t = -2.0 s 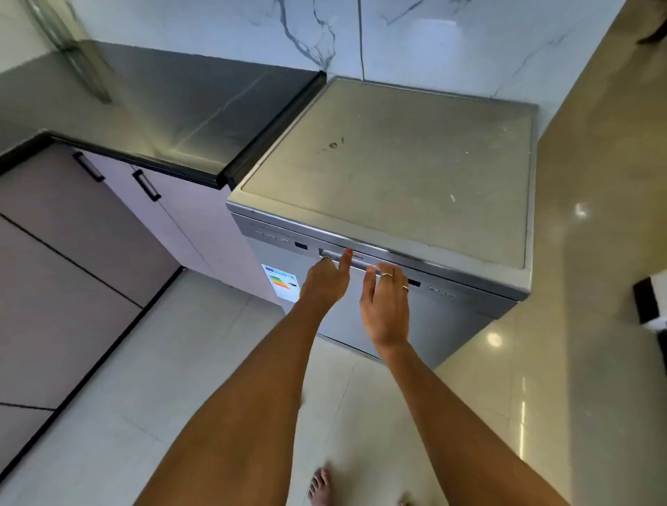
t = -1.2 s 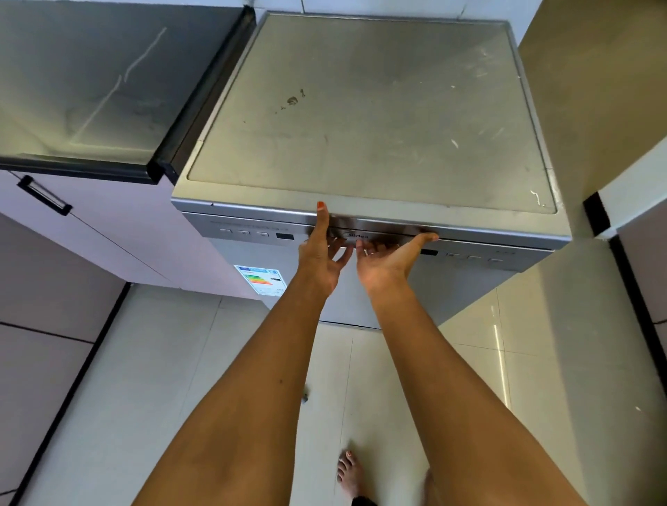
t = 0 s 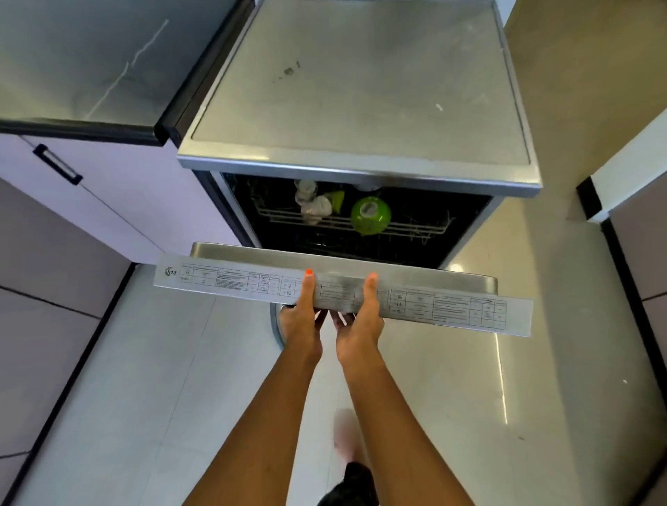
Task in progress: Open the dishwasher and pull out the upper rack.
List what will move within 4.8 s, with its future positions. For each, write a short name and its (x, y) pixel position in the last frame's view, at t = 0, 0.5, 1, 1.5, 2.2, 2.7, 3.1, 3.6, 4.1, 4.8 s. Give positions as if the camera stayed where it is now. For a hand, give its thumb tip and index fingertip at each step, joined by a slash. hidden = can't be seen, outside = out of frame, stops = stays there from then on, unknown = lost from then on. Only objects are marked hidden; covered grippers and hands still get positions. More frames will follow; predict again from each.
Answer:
stainless steel dishwasher door: (342, 284) (332, 338) (334, 355) (332, 374) (333, 376) (334, 373) (335, 373) (330, 373) stops
left hand: (318, 274)/(319, 279) (297, 374)/(275, 384) (300, 431)/(281, 377) (299, 467)/(287, 420) outside/(296, 468) (307, 504)/(301, 466) (305, 505)/(301, 467) (310, 490)/(305, 457) (308, 400)/(305, 364) (210, 310)/(223, 280)
right hand: (353, 278)/(358, 282) (351, 384)/(373, 411) (342, 434)/(380, 408) (330, 478)/(357, 448) outside/(346, 479) (324, 503)/(345, 477) (324, 502)/(345, 476) (317, 475)/(335, 453) (310, 392)/(324, 371) (249, 314)/(268, 303)

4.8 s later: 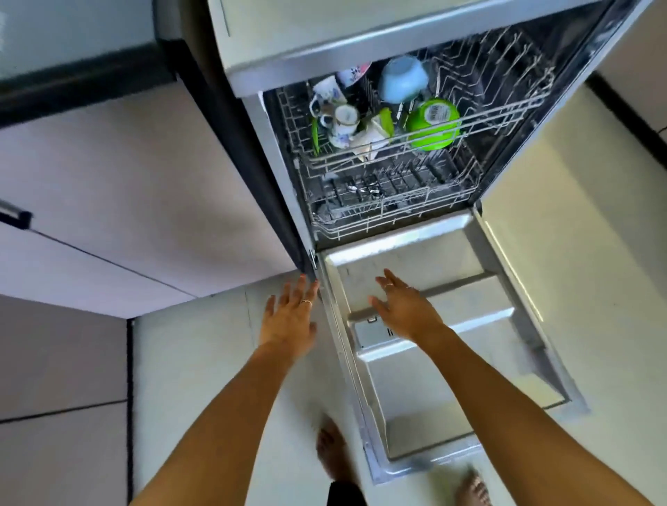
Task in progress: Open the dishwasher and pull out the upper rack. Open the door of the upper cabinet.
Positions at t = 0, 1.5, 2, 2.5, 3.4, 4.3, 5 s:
grey wire upper dishwasher rack: (412, 110) hidden (406, 147) (416, 161) (420, 162) (332, 143) hidden

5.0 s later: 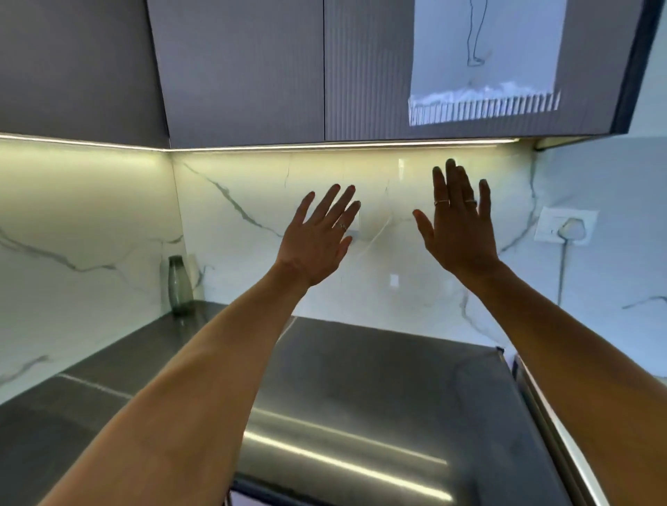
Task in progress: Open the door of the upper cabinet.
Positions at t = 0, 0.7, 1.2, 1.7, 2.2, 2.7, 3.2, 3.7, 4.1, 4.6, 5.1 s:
grey cabinet door with paper drawing: (479, 63) (453, 39) (466, 21) outside outside outside outside outside outside outside hidden
left hand: (351, 234)/(356, 196) (335, 125)/(341, 154) (329, 126)/(334, 138) (299, 112)/(326, 127) (364, 84)/(376, 88) outside outside outside outside outside outside
right hand: (418, 208)/(443, 167) (391, 121)/(381, 82) (381, 125)/(372, 83) (355, 136)/(359, 54) outside outside unknown

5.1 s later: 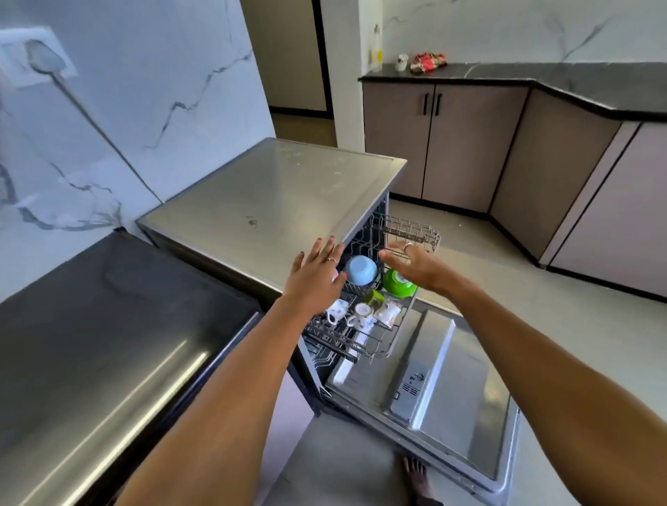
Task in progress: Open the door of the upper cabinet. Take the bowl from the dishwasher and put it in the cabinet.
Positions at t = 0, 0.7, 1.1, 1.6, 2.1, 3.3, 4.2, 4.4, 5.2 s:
white floral bowl: (328, 278) (328, 278) (328, 278) (328, 278) (328, 278) (319, 282) (338, 265) (341, 269) (331, 262)
left hand: (344, 269)/(340, 238) (372, 319)/(365, 301) (366, 309)/(359, 291) (361, 289)/(352, 278) (338, 283)/(324, 276) (312, 288)/(304, 291) (350, 257)/(338, 259) (351, 267)/(341, 265) (340, 257)/(336, 261)
right hand: (377, 256)/(387, 249) (400, 308)/(406, 304) (389, 293)/(392, 285) (373, 295)/(368, 286) (364, 287)/(362, 280) (326, 292)/(315, 266) (339, 275)/(343, 250) (349, 265)/(346, 253) (356, 280)/(349, 254)

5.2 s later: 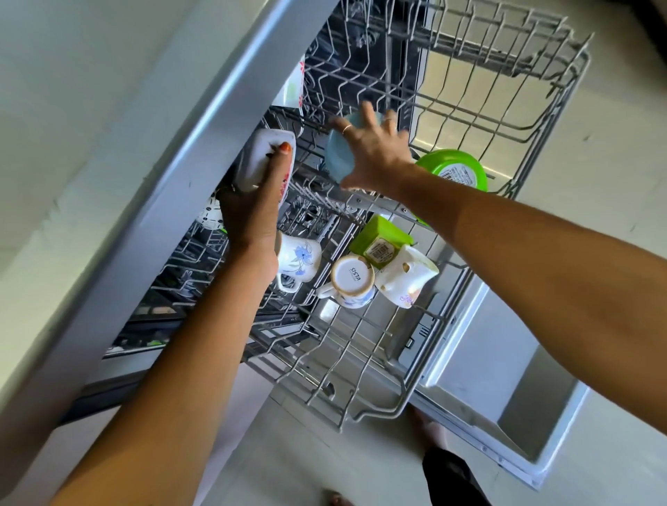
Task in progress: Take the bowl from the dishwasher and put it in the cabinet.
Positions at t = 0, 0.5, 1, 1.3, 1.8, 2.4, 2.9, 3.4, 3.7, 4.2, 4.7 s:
white floral bowl: (266, 165) (324, 193) hidden hidden hidden hidden hidden hidden hidden hidden hidden
light blue bowl: (349, 149) (392, 147) hidden hidden hidden hidden hidden hidden hidden hidden hidden
left hand: (286, 152)/(281, 158) (366, 212)/(294, 175) unknown
right hand: (344, 187)/(330, 121) (371, 204)/(379, 102) unknown

